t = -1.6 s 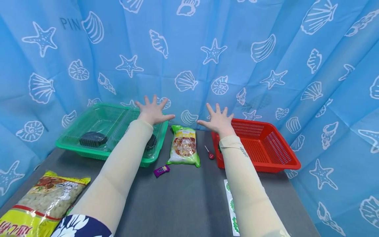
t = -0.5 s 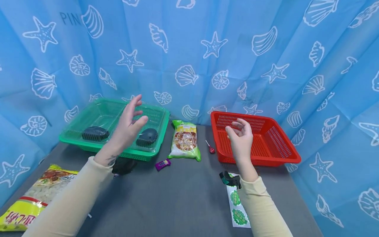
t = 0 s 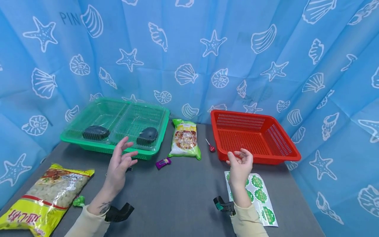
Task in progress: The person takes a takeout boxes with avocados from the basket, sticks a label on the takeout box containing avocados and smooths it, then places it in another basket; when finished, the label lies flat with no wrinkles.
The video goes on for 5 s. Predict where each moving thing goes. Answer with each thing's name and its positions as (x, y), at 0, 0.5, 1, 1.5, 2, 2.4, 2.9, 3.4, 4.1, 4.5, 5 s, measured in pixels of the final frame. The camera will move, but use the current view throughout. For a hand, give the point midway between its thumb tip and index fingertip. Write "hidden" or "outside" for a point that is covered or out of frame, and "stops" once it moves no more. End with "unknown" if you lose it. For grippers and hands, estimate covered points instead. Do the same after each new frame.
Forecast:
clear takeout box with avocado: (141, 125) (141, 125) (141, 125) (141, 125) (141, 125) (141, 125) (141, 125) (142, 123) (159, 127) (172, 177) (174, 206)
left hand: (133, 145) (127, 148) (120, 137) (123, 129) (129, 127) (129, 126) (129, 125) (130, 127) (128, 128) (137, 160) (147, 186)
right hand: (238, 150) (243, 154) (245, 150) (242, 149) (241, 149) (242, 149) (241, 149) (242, 149) (241, 149) (241, 150) (245, 153)

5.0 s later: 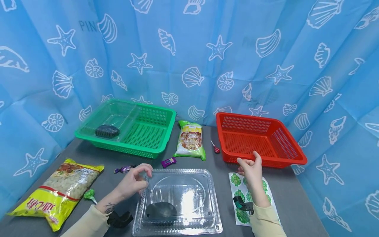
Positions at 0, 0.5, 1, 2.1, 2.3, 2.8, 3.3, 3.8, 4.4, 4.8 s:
clear takeout box with avocado: (177, 201) (177, 201) (177, 199) (190, 181) (186, 185) stops
sheet of green labels: (252, 199) (252, 199) (252, 199) (252, 199) (251, 198) (254, 197) (251, 182) (203, 183) (191, 188) (195, 192)
round green label: (243, 215) (243, 215) (243, 215) (243, 215) (243, 215) (240, 213) (232, 179) (176, 168) (179, 168) (193, 179)
left hand: (152, 182) (155, 180) (153, 194) (167, 175) (166, 175) (161, 178) (170, 181) (194, 180) (193, 180) (201, 190)
right hand: (249, 155) (226, 182) (214, 199) (251, 182) (264, 198) (277, 201) (266, 181) (218, 188) (222, 197) (194, 193)

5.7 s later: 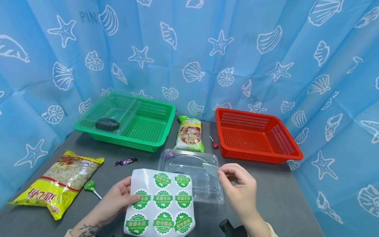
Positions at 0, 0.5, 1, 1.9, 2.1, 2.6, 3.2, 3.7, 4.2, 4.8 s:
clear takeout box with avocado: (191, 175) (191, 175) (191, 175) (191, 175) (191, 175) (191, 175) (191, 175) (191, 175) (191, 175) (199, 174)
sheet of green labels: (161, 203) (118, 211) (121, 213) (135, 211) stops
round green label: (211, 170) (211, 170) (210, 171) (185, 167) (185, 163) (190, 161) (189, 168) stops
left hand: (146, 187) (101, 200) (106, 199) (182, 164) (183, 162) (187, 163) (186, 167) (187, 171) (187, 185) (172, 175)
right hand: (221, 173) (222, 172) (221, 173) (195, 173) (197, 165) (199, 166) (199, 170) (197, 172) (196, 181) (204, 167)

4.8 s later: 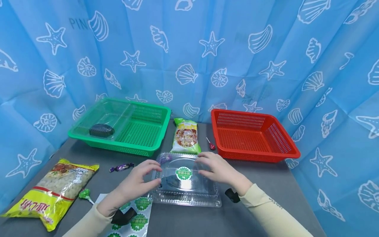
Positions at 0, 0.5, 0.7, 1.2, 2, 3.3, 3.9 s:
clear takeout box with avocado: (186, 179) (187, 182) (190, 183) (192, 179) (191, 179) (195, 176) (210, 139)
round green label: (184, 173) (186, 175) (189, 173) (191, 167) (191, 166) (193, 163) (207, 129)
left hand: (167, 179) (169, 195) (171, 187) (167, 170) (128, 146) (125, 146) (125, 146)
right hand: (200, 169) (208, 174) (213, 176) (219, 169) (217, 171) (224, 167) (240, 137)

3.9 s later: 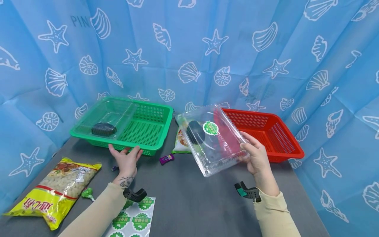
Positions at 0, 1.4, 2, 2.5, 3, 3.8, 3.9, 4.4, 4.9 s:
clear takeout box with avocado: (213, 139) (243, 129) (241, 131) stops
round green label: (210, 128) (241, 119) (239, 122) (240, 125) stops
right hand: (243, 137) (268, 129) (265, 132) (263, 136) (248, 114) (148, 105) (143, 107) (110, 122) (110, 127)

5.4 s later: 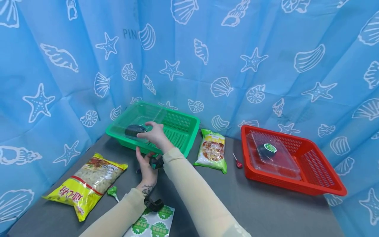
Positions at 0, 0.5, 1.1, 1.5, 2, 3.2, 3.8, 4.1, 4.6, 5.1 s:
clear takeout box with avocado: (139, 120) (143, 124) (151, 122) (164, 118) (187, 143) (216, 206) (216, 206) (215, 205) (216, 195) (217, 189)
left hand: (149, 152) (150, 151) (153, 151) (154, 151) (153, 150) (154, 152) (172, 168) (185, 187) (196, 186) (190, 179)
right hand: (145, 129) (154, 126) (172, 118) (192, 116) (224, 133) (244, 186) (264, 193) (255, 205) (252, 196) (256, 190)

